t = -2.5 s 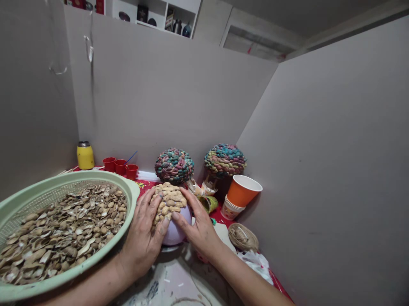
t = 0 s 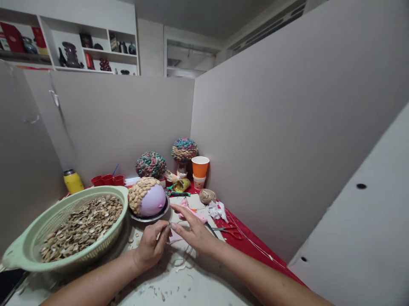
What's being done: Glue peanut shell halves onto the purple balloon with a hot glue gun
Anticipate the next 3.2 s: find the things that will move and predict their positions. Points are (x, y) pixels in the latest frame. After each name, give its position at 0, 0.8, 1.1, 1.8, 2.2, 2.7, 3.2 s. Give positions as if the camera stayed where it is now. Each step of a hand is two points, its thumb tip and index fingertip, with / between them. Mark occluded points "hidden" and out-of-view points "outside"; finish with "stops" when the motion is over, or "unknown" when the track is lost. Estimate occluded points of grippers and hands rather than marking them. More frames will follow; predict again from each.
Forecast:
purple balloon partly covered with shells: (148, 198) (148, 198) (148, 198) (148, 198) (148, 198) (147, 200) (149, 211)
pink hot glue gun: (189, 211) (189, 211) (189, 211) (186, 212) (195, 205) (195, 188) (198, 196)
round metal bowl: (150, 212) (150, 212) (150, 212) (150, 212) (150, 212) (149, 211) (152, 225)
left hand: (168, 230)/(172, 232) (171, 225)/(173, 230) (160, 216)/(161, 227) (166, 241)/(170, 246) (165, 230)/(169, 226) (150, 227)/(155, 227) (139, 253)/(145, 251)
right hand: (172, 224)/(169, 206) (172, 231)/(175, 204) (181, 224)/(177, 211) (199, 219)/(192, 216) (203, 217)/(194, 199) (184, 191)/(181, 195) (187, 197)/(186, 202)

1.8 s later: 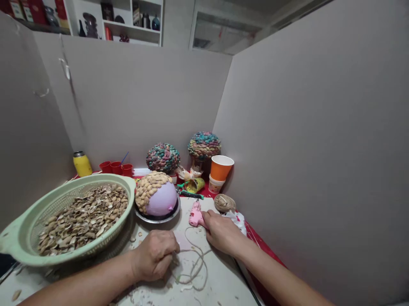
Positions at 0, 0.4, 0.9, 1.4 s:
purple balloon partly covered with shells: (157, 195) (157, 195) (155, 197) (156, 211)
pink hot glue gun: (197, 216) (211, 212) (214, 193) (215, 201)
round metal bowl: (158, 212) (158, 212) (156, 213) (158, 231)
left hand: (172, 252)/(177, 260) (172, 237)/(177, 232) (155, 228)/(160, 228) (140, 256)/(147, 254)
right hand: (212, 228)/(203, 221) (219, 228)/(210, 204) (199, 193)/(195, 197) (202, 200)/(199, 205)

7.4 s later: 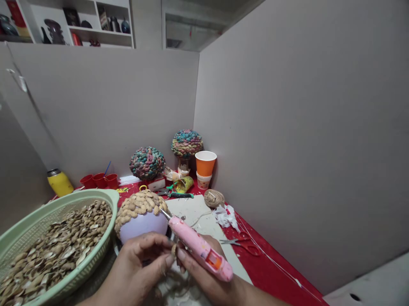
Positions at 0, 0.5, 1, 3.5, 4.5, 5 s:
pink hot glue gun: (199, 247) (195, 244) (194, 239) (200, 233) (203, 253) (201, 264)
peanut shell half: (174, 251) (171, 252) (171, 252) (185, 288) (148, 227) (145, 225)
left hand: (178, 261)/(176, 258) (177, 262)/(172, 258) (174, 261)/(171, 253) (182, 298)/(179, 279) (147, 231)/(143, 219) (146, 226)/(139, 214)
right hand: (177, 250)/(186, 265) (174, 253)/(184, 261) (173, 251)/(178, 262) (184, 238)/(185, 242) (186, 254)/(188, 257) (194, 285)/(184, 263)

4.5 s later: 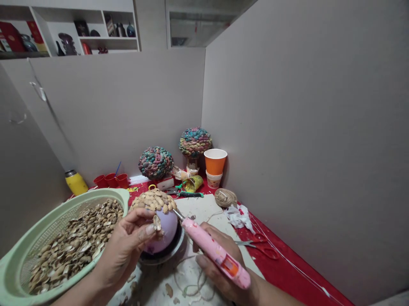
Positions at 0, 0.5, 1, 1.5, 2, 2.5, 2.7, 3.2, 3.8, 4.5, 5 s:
pink hot glue gun: (214, 252) (212, 262) (203, 259) (201, 266) (198, 264) (199, 266) (201, 264) stops
right hand: (197, 253)/(198, 255) (205, 283)/(195, 261) (198, 283)/(192, 265) (196, 288)/(194, 271) (194, 287)/(196, 274) (196, 286)/(200, 277) (198, 281)/(201, 277) (190, 273)/(197, 274) (191, 272)/(198, 273) (193, 269)/(200, 275) (192, 265)/(202, 277)

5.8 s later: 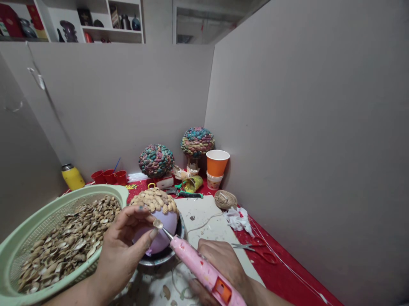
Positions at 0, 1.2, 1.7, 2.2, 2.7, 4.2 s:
pink hot glue gun: (204, 270) (204, 270) (206, 271) (206, 271) (205, 271) (201, 217)
peanut shell half: (157, 224) (161, 229) (162, 229) (161, 225) (159, 224) (106, 221)
left hand: (154, 229)/(147, 215) (159, 234)/(151, 218) (155, 233)/(150, 217) (154, 231)/(148, 214) (151, 230)/(146, 213) (101, 223)/(82, 204)
right hand: (193, 270)/(197, 278) (193, 269)/(201, 282) (195, 275)/(198, 279) (193, 271)/(200, 281) (192, 272)/(202, 284) (200, 223)/(207, 226)

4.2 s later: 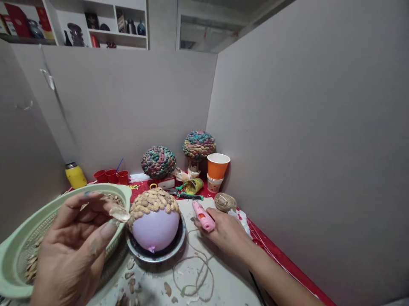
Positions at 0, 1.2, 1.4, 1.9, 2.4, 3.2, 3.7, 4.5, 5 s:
purple balloon partly covered with shells: (154, 220) (154, 224) (154, 224) (163, 219) (172, 208) (179, 212) (179, 214) (179, 216) (172, 217)
pink hot glue gun: (203, 217) (199, 242) stops
peanut shell half: (119, 214) (107, 200) (109, 201) (108, 203) (112, 203) (145, 216) (147, 214) (148, 214) hidden
left hand: (116, 216)/(96, 198) (103, 206)/(88, 189) (108, 207)/(92, 188) (107, 206)/(93, 189) (107, 205)/(98, 191) (143, 219)/(144, 221) (146, 216)/(147, 220) (147, 217)/(151, 216) (131, 203)/(135, 189)
right hand: (201, 223)/(208, 226) (162, 223)/(157, 185) (158, 224)/(154, 189) (172, 197)/(164, 184) (184, 184)/(172, 188) (199, 197)/(190, 176) (197, 199)/(189, 179) (196, 200)/(188, 180) (193, 196)/(179, 187)

